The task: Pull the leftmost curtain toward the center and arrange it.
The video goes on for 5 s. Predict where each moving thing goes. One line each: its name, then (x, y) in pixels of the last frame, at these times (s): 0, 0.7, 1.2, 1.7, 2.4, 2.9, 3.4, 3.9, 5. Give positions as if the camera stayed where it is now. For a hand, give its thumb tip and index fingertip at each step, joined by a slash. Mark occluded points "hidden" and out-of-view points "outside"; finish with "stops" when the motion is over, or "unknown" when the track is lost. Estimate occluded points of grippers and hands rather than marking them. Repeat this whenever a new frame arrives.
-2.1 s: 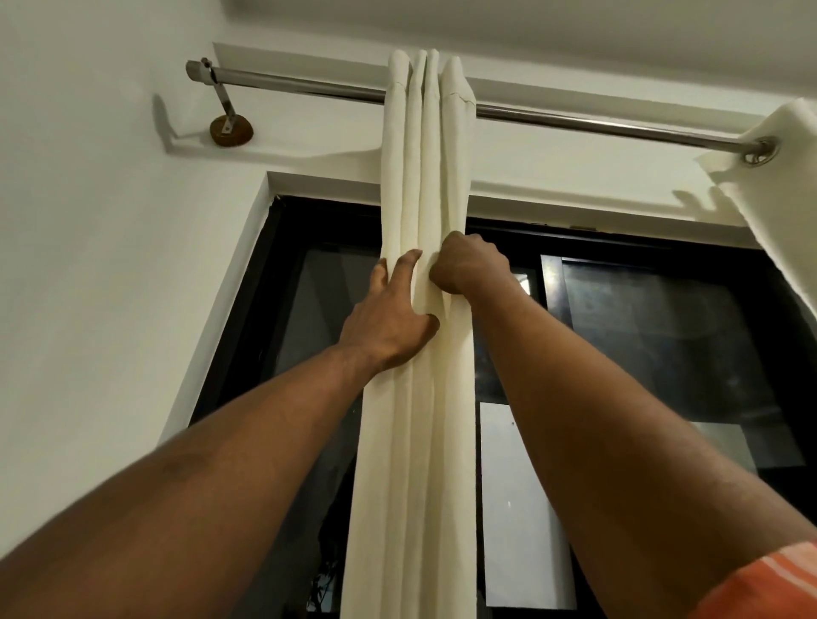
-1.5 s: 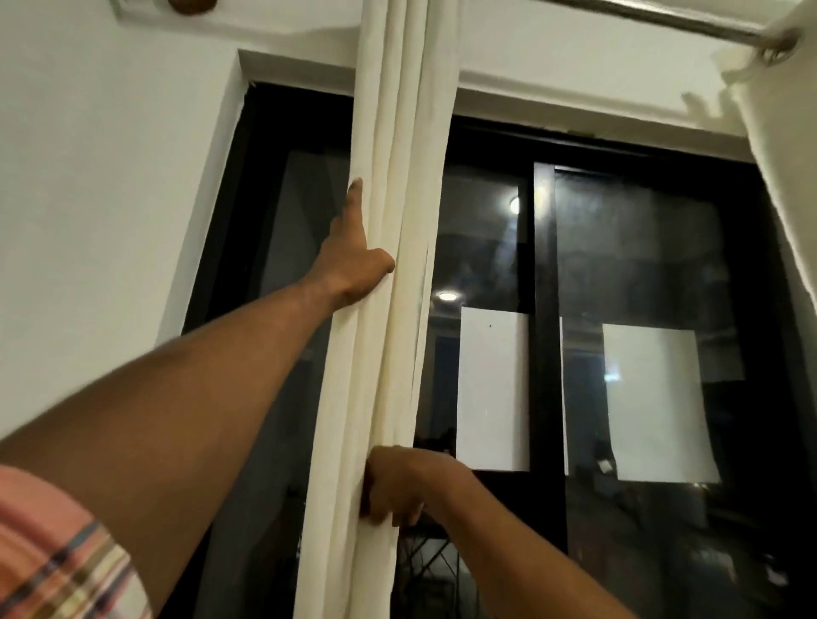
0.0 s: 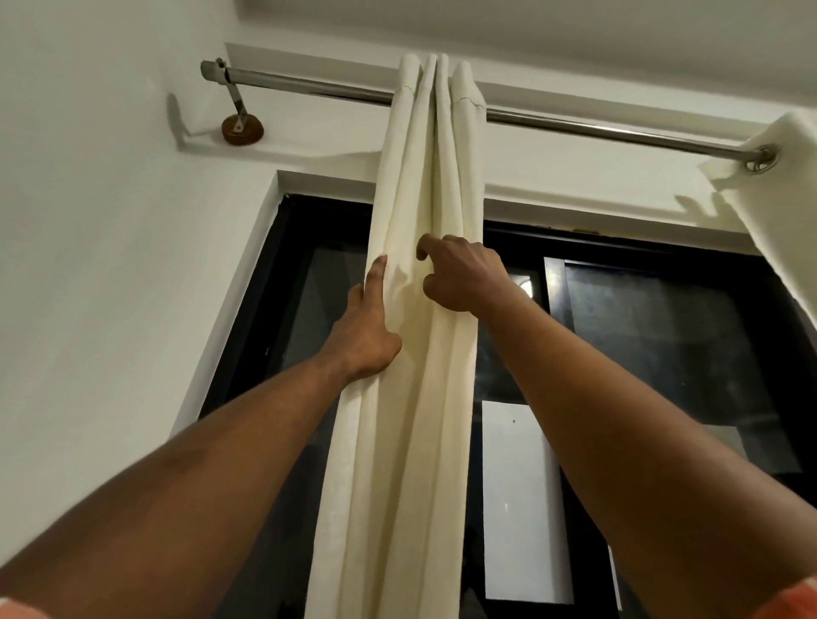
cream curtain with knotted tie: (411, 383) (398, 457) (406, 403) (404, 379) (410, 377) (404, 445) (406, 593) (425, 418) outside
left hand: (394, 336)/(381, 253) (391, 412)/(359, 326) (380, 333)/(367, 271) (396, 330)/(362, 256) (385, 310)/(389, 277) (401, 420)/(397, 408) outside (411, 506)/(403, 492) (388, 575)/(386, 567)
right hand: (433, 275)/(422, 251) outside (402, 403)/(398, 397) (373, 274)/(385, 234) (387, 292)/(407, 273) (395, 404)/(402, 392) outside (398, 495)/(402, 486) (382, 546)/(389, 541)

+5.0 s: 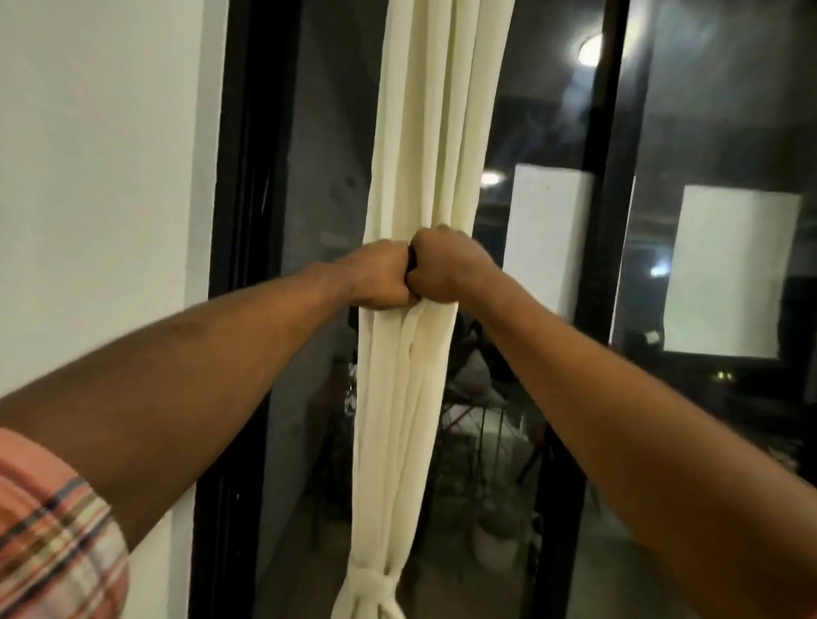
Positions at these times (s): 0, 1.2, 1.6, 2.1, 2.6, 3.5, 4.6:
cream curtain with knotted tie: (408, 325) outside outside (371, 616) (402, 585) outside outside
left hand: (413, 294)/(412, 287) outside outside outside outside outside outside
right hand: (408, 272)/(414, 269) outside outside outside outside outside outside

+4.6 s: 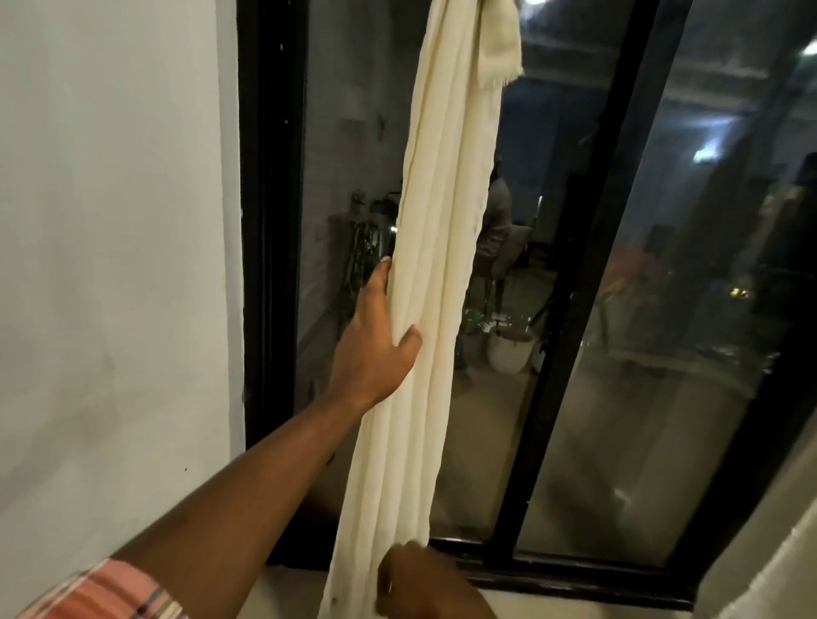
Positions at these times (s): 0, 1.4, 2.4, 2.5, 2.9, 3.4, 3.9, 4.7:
cream curtain with knotted tie: (431, 243) (405, 234) (427, 155) (430, 149) (417, 149) (403, 158) (406, 168) (391, 263)
left hand: (424, 323)/(385, 258) (367, 280)/(367, 256) (371, 253)/(368, 275) (371, 255)/(366, 275) (384, 263)/(372, 272) (350, 260)/(347, 279) (335, 256)/(328, 273) (342, 268)/(334, 287)
right hand: (390, 581)/(356, 593) (377, 351)/(380, 352) (413, 191)/(445, 143) (418, 180)/(466, 109) (393, 174)/(428, 81) (358, 191)/(408, 112) (407, 189)/(416, 163) (342, 601)/(350, 571)

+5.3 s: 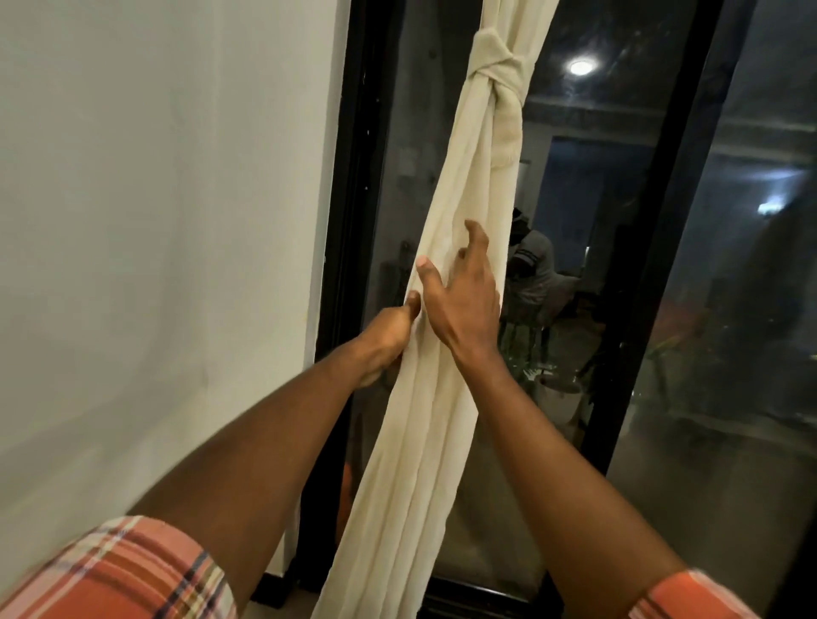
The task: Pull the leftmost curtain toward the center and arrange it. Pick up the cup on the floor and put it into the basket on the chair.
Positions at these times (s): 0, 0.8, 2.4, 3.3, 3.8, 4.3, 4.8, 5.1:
cream curtain with knotted tie: (456, 230) (459, 255) (429, 401) (493, 204) stops
left hand: (417, 285)/(437, 318) (419, 316)/(425, 334) outside/(365, 612) (353, 514)/(327, 453) (186, 487)/(181, 433) (136, 479)/(145, 431) outside/(150, 607) outside
right hand: (426, 257)/(468, 219) (423, 298)/(430, 295) (427, 614)/(447, 608) (422, 541)/(442, 471) (316, 474)/(356, 423) (227, 469)/(282, 436) outside/(240, 606) outside

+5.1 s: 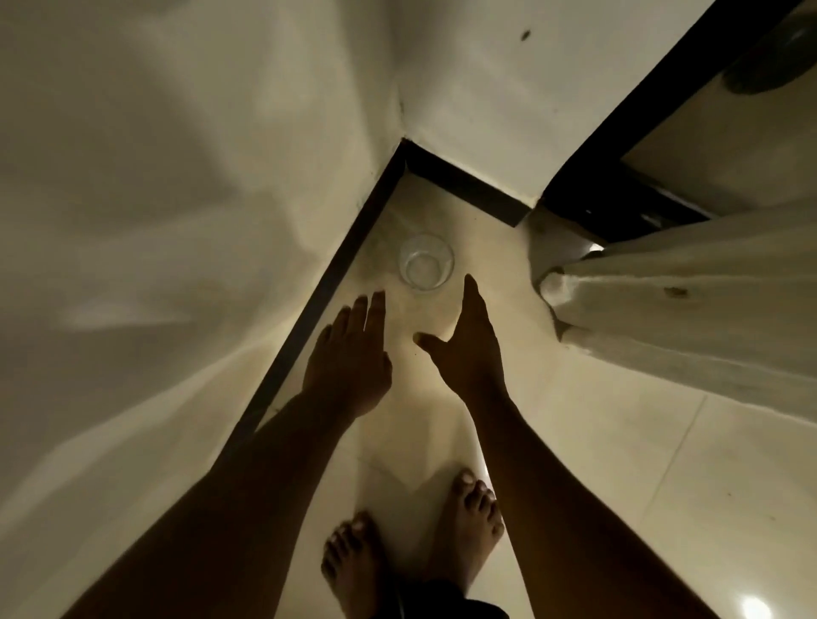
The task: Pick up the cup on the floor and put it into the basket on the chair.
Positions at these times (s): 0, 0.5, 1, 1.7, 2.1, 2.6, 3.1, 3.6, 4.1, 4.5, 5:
clear glass cup: (425, 262) (422, 260) (488, 406) hidden hidden hidden hidden hidden hidden hidden hidden
left hand: (388, 349)/(376, 288) (377, 336)/(364, 279) (401, 454)/(377, 346) unknown
right hand: (413, 333)/(467, 274) (388, 285)/(446, 237) (432, 445)/(553, 366) unknown

